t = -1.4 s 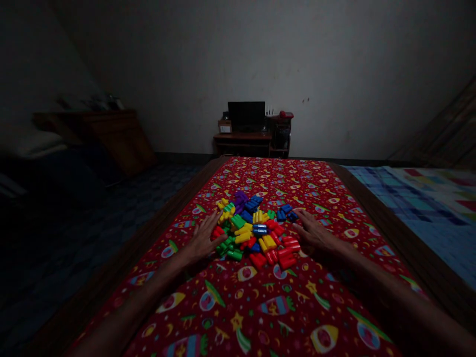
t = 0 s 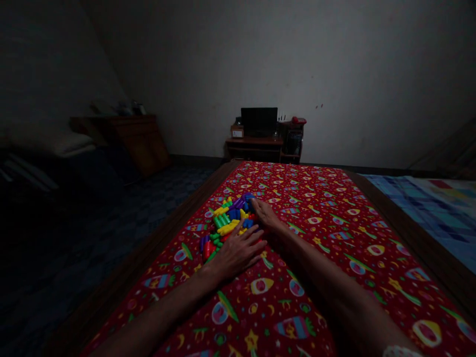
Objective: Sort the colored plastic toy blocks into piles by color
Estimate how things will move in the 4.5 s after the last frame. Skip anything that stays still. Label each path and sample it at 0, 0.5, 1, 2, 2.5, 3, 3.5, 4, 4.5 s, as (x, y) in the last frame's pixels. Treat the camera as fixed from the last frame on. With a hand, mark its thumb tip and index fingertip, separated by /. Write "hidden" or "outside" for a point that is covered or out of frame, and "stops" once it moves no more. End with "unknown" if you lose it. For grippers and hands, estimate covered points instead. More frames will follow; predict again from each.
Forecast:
pile of colored plastic blocks: (229, 224) (236, 229) (232, 230) (228, 231) (229, 232) (229, 233) (230, 232) (236, 233) (235, 233)
left hand: (261, 256)/(266, 244) (223, 225)/(231, 215) (204, 217)/(211, 211) (203, 203)/(215, 205) unknown
right hand: (251, 199)/(248, 209) (253, 186)/(249, 195) unknown

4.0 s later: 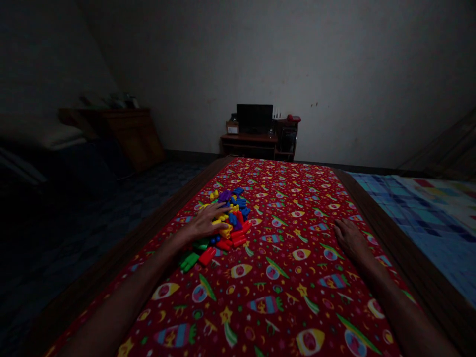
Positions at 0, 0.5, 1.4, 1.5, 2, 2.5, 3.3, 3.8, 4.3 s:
pile of colored plastic blocks: (222, 225) (221, 225) (217, 225) (217, 226) (218, 225) (234, 229) (255, 234) (261, 235) (266, 235)
left hand: (227, 223)/(229, 210) (216, 207)/(220, 203) (201, 208)/(204, 215) (201, 207)/(204, 215) (192, 203)/(202, 203) (233, 202)/(238, 200) (238, 184)/(242, 189) (248, 217)/(253, 205) (238, 279)/(240, 233)
right hand: (335, 227)/(331, 222) (276, 251)/(268, 236) (294, 206)/(293, 199) (323, 214)/(318, 208) (318, 226)/(315, 216) stops

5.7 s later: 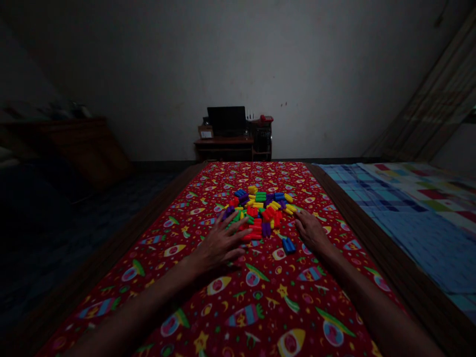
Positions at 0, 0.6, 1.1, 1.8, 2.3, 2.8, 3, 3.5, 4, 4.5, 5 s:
pile of colored plastic blocks: (258, 212) (259, 217) (256, 220) (257, 220) (250, 223) (251, 227) stops
purple plastic block: hidden hidden hidden hidden hidden hidden (274, 205) (294, 189) (305, 193) stops
left hand: (242, 253)/(252, 234) (247, 213)/(248, 195) (248, 185)/(252, 189) (253, 251)/(263, 233) (229, 221)/(233, 208) unknown
right hand: (296, 220)/(291, 214) (278, 202)/(272, 198) (268, 191)/(265, 200) (278, 253)/(277, 226) (272, 204)/(270, 192) (266, 194)/(261, 201) (271, 204)/(267, 200) (294, 193)/(294, 185) (268, 207)/(256, 200) (295, 189)/(293, 186) (248, 213)/(244, 208)

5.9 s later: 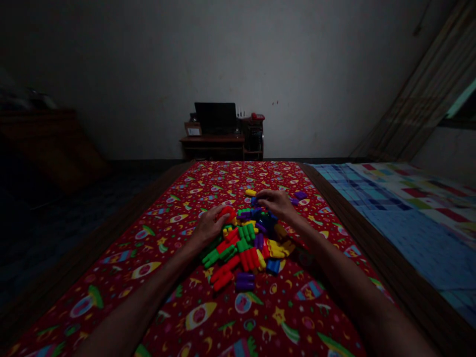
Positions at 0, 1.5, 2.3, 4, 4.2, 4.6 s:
purple plastic block: hidden (227, 206) (295, 199) hidden hidden hidden
purple plastic block: (259, 241) (259, 241) (259, 241) hidden (275, 212) (292, 203)
left hand: (229, 214)/(231, 211) (234, 208)/(232, 204) (258, 237)/(262, 230) (240, 222)/(244, 224) (242, 226)/(250, 224) (243, 221)/(248, 224)
right hand: (260, 202)/(255, 200) (289, 192)/(287, 190) (298, 189)/(295, 187) (269, 233)/(271, 226) (274, 219)/(273, 218) (291, 195)/(289, 196)

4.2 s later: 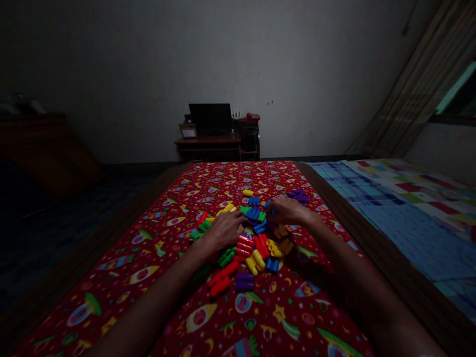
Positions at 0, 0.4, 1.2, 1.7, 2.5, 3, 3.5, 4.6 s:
purple plastic block: (272, 211) (288, 202) hidden hidden hidden hidden hidden hidden
purple plastic block: hidden hidden (281, 190) (295, 193) stops
purple plastic block: hidden hidden hidden hidden (265, 198) (289, 201) stops
green plastic block: hidden hidden (245, 213) (245, 213) (245, 213) (245, 213) hidden (256, 208)
left hand: (240, 226)/(248, 224) (241, 221)/(246, 224) (235, 215)/(235, 223) (238, 221)/(237, 224) (236, 221)/(234, 227) (239, 225)/(243, 226) (236, 219)/(242, 219) (236, 219)/(243, 219)
right hand: (272, 218)/(270, 217) (288, 194)/(285, 195) (282, 194)/(282, 192) (248, 227)/(242, 222) (266, 203)/(265, 203) (262, 206)/(256, 203) unknown

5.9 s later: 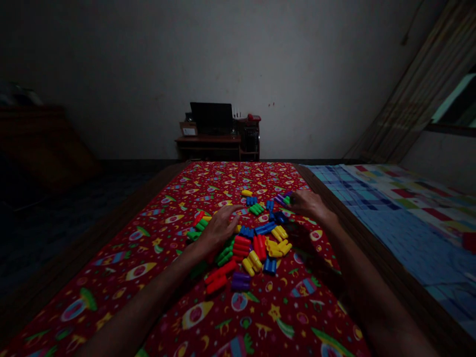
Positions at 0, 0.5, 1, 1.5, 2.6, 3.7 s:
green plastic block: (287, 199) (258, 221) (254, 220) stops
purple plastic block: hidden (238, 209) (279, 188) (293, 197) hidden hidden
bunch of purple blocks: (282, 199) (282, 199) (282, 199) (291, 200) (309, 195) (303, 198)
left hand: (239, 217)/(244, 208) (239, 215)/(242, 212) (234, 206)/(237, 212) (197, 205)/(203, 200) (193, 212)/(200, 209) (194, 212)/(202, 210)
right hand: (285, 208)/(289, 207) (258, 229)/(257, 220) (281, 192)/(277, 189) (295, 194)/(295, 190) (286, 200)/(286, 195) (268, 192)/(263, 197)

